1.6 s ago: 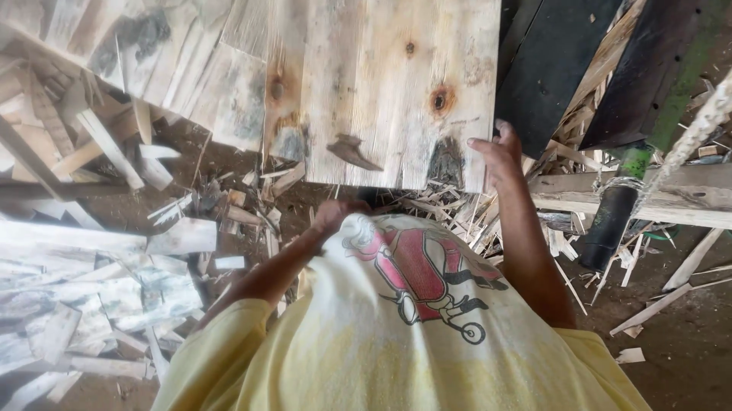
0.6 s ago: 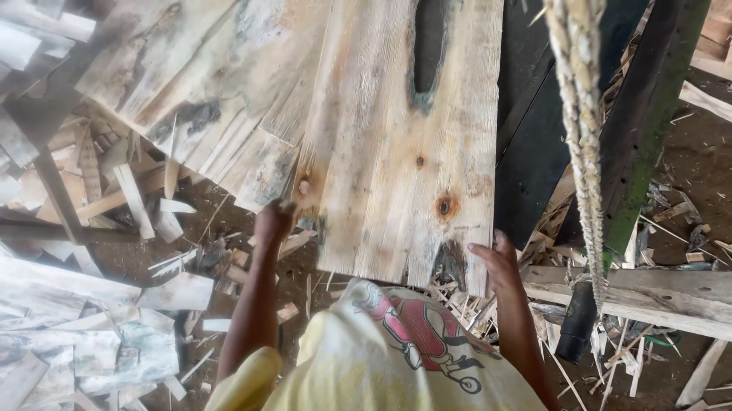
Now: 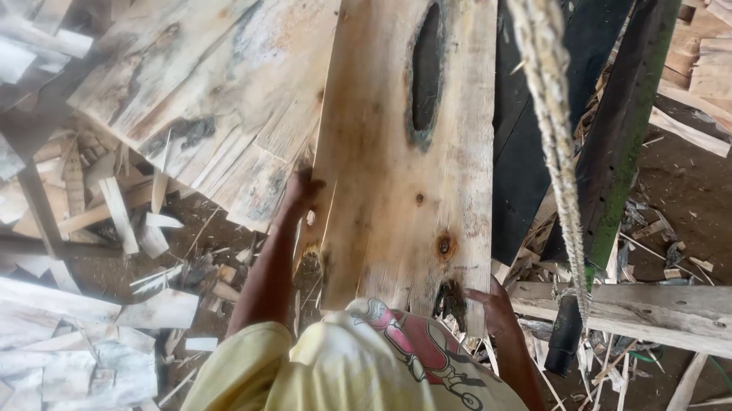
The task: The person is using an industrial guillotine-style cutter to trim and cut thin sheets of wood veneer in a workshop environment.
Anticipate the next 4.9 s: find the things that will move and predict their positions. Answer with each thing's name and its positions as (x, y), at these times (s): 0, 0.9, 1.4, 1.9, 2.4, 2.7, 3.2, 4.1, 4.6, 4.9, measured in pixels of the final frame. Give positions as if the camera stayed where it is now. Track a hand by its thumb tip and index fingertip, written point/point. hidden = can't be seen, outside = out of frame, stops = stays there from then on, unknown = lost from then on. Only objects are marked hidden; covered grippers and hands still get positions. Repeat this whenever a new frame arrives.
wide veneer sheet with an oval hole: (406, 158) (163, 257) outside outside outside outside hidden hidden hidden hidden
narrow veneer strip with a brown knot: hidden hidden (343, 124) (343, 124) (343, 124) (343, 124) (343, 124) (358, 102) (385, 132) (391, 144)
left hand: (323, 187)/(320, 181) (27, 392)/(17, 379) outside outside (206, 376)/(209, 369) (203, 309)/(203, 297) (250, 241)/(238, 213) (254, 246)/(247, 209) (346, 208)/(352, 197) (345, 217)/(354, 199)
right hand: (465, 294)/(472, 274) (302, 271)/(290, 247) outside (174, 389)/(168, 368) (234, 333)/(231, 315) (277, 309)/(278, 291) (316, 214)/(348, 194) (345, 171)/(355, 159) (377, 255)/(371, 255) (372, 264)/(381, 249)

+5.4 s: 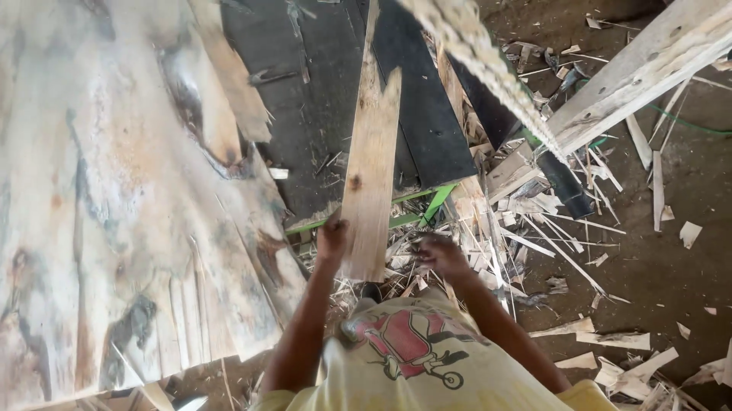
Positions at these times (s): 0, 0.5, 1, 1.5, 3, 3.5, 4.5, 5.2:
narrow veneer strip with a brown knot: (371, 166) (377, 203) (402, 117) (407, 117) (477, 83) (478, 90) (392, 116) (397, 108)
green cutter blade arm with black handle: (498, 108) (562, 45) (561, 29) (573, 26) (540, 75) (532, 89) (523, 89) (520, 94)
left hand: (344, 223)/(341, 207) (330, 203)/(334, 195) (360, 99)/(368, 96) (368, 97)/(372, 95) (471, 107)/(465, 101) (473, 105)/(465, 99) (406, 118)/(407, 125) (428, 108)/(420, 107)
right hand: (424, 244)/(418, 241) (570, 205)/(554, 174) (555, 184)/(558, 153) (582, 159)/(583, 128) (546, 200)/(559, 174) (546, 204)/(557, 185) (559, 192)/(562, 170) (563, 185)/(567, 166)

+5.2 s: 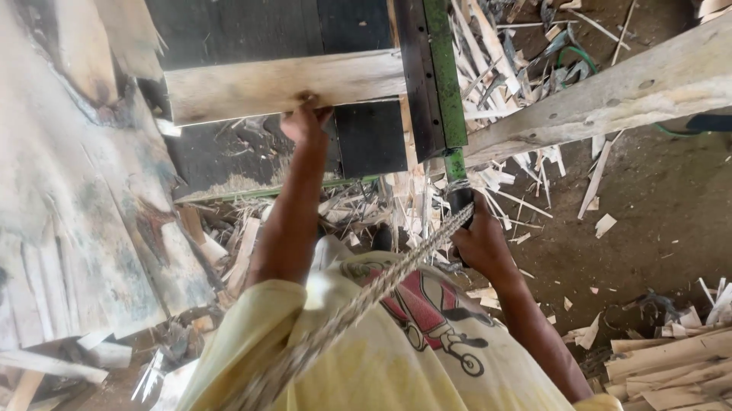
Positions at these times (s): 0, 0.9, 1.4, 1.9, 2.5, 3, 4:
narrow veneer strip with a brown knot: (286, 87) (245, 94) (272, 197) (248, 221) (117, 373) (76, 404) (58, 393)
green cutter blade arm with black handle: (432, 80) (425, 83) (409, 54) stops
left hand: (314, 100)/(306, 97) (281, 115)/(271, 110) (282, 205)/(275, 197) (239, 239)/(223, 224) outside outside outside
right hand: (456, 228)/(464, 200) (427, 237)/(439, 222) (360, 261)/(372, 224) (329, 266)/(327, 254) (249, 345)/(240, 315) (195, 363)/(184, 327) (205, 346)/(202, 331)

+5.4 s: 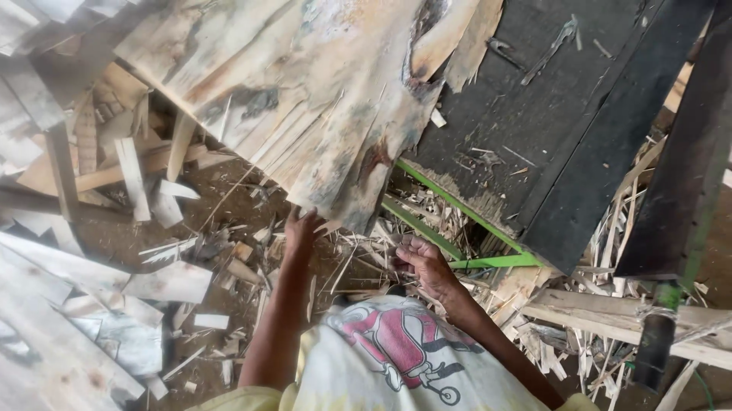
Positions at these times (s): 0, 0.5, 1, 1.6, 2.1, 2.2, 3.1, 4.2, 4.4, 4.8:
jagged veneer sheet with orange and white stains: (355, 57) (355, 57) (415, 74) (416, 72) (415, 63) (415, 61) (469, 69) (579, 118) (577, 120) (561, 134)
left hand: (314, 209)/(298, 202) (318, 223)/(319, 221) (369, 239)/(375, 247) (348, 142)/(355, 142) (352, 94)/(352, 101) (360, 82)/(358, 87) (502, 52)/(503, 59) (458, 245)/(457, 234) (455, 262)/(451, 240) (456, 235)/(443, 219)
right hand: (401, 251)/(394, 241) (392, 215)/(396, 198) (403, 204)/(427, 187) (417, 215)/(434, 188) (430, 217)/(439, 199) (444, 215)/(453, 198) (427, 239)/(440, 211) (496, 257)/(479, 251) (485, 261)/(490, 261) (503, 257)/(493, 255)

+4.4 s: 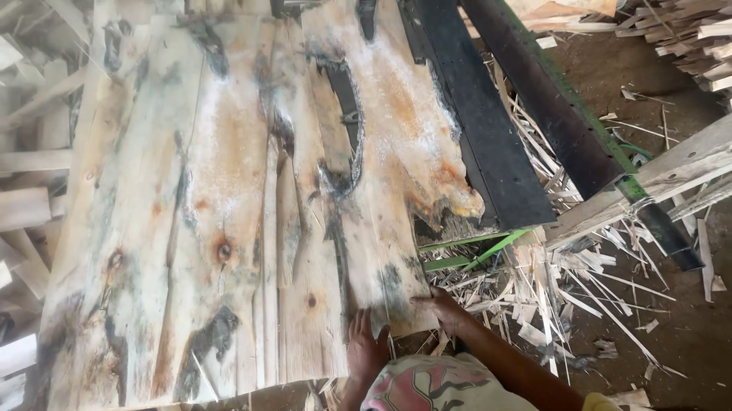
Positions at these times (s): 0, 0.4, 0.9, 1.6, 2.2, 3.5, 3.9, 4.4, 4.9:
green cutter blade arm with black handle: (555, 108) (555, 108) (555, 108) (555, 108) (555, 108) (554, 141) (554, 139) (557, 134) (569, 130)
jagged veneer sheet with orange and white stains: (389, 143) (394, 158) (409, 164) (438, 164) (457, 167) (480, 147) (482, 160) (473, 154) (475, 152)
left hand: (385, 323)/(369, 308) (372, 299)/(358, 292) (381, 303)/(376, 286) (397, 287)/(394, 272) (411, 288)/(406, 270) (425, 221)/(420, 201) (421, 242)/(415, 227) (436, 266)/(423, 260) (442, 269)/(427, 275)
right hand: (412, 297)/(422, 288) (413, 288)/(410, 289) (444, 283)/(439, 281) (459, 313)/(453, 311) (488, 320)/(480, 309) (560, 285)/(568, 267) (584, 278)/(582, 258) (574, 271)/(571, 252) (573, 263)/(581, 237)

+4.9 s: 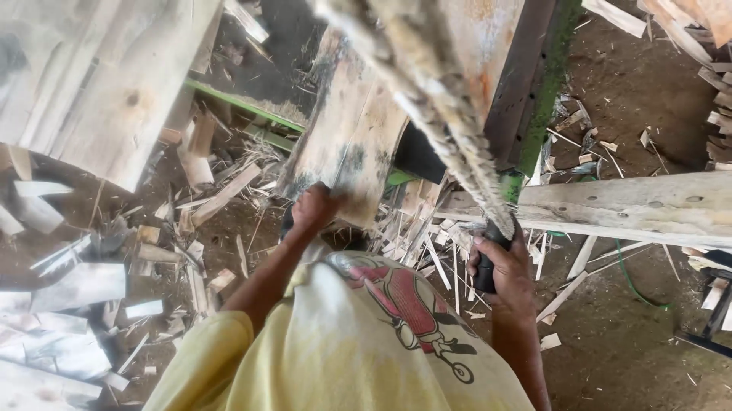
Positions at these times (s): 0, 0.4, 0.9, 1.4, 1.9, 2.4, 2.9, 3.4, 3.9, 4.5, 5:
green cutter blade arm with black handle: (535, 86) (497, 77) (509, 71) (515, 72) (518, 91) (518, 91) (518, 91) (525, 102) (530, 95) (538, 104) (538, 108)
jagged veneer sheet with orange and white stains: (423, 69) (396, 73) (406, 79) (411, 59) (415, 86) (422, 78) (437, 81) (427, 89) (435, 80) (446, 88) (451, 94)
split veneer strip with a dark edge: hidden hidden hidden hidden (331, 149) (102, 94) (52, 24) (52, 24) (52, 24) hidden hidden
left hand: (341, 196)/(324, 198) (337, 196)/(327, 178) (343, 200)/(338, 200) (334, 185)/(327, 179) (303, 194)/(288, 184) (67, 91)/(75, 99) (271, 181)/(278, 177) (357, 227)/(359, 217) (366, 209)/(358, 187) (369, 207)/(368, 206) (379, 209)/(377, 188)
right hand: (477, 240)/(493, 212) (460, 245)/(474, 214) (464, 238)/(477, 210) (478, 234)/(489, 207) (353, 199)/(371, 161) (349, 212)/(369, 165) (431, 224)/(433, 200) (500, 270)/(503, 237) (499, 262)/(516, 223) (499, 256)/(517, 220) (492, 257)/(512, 227)

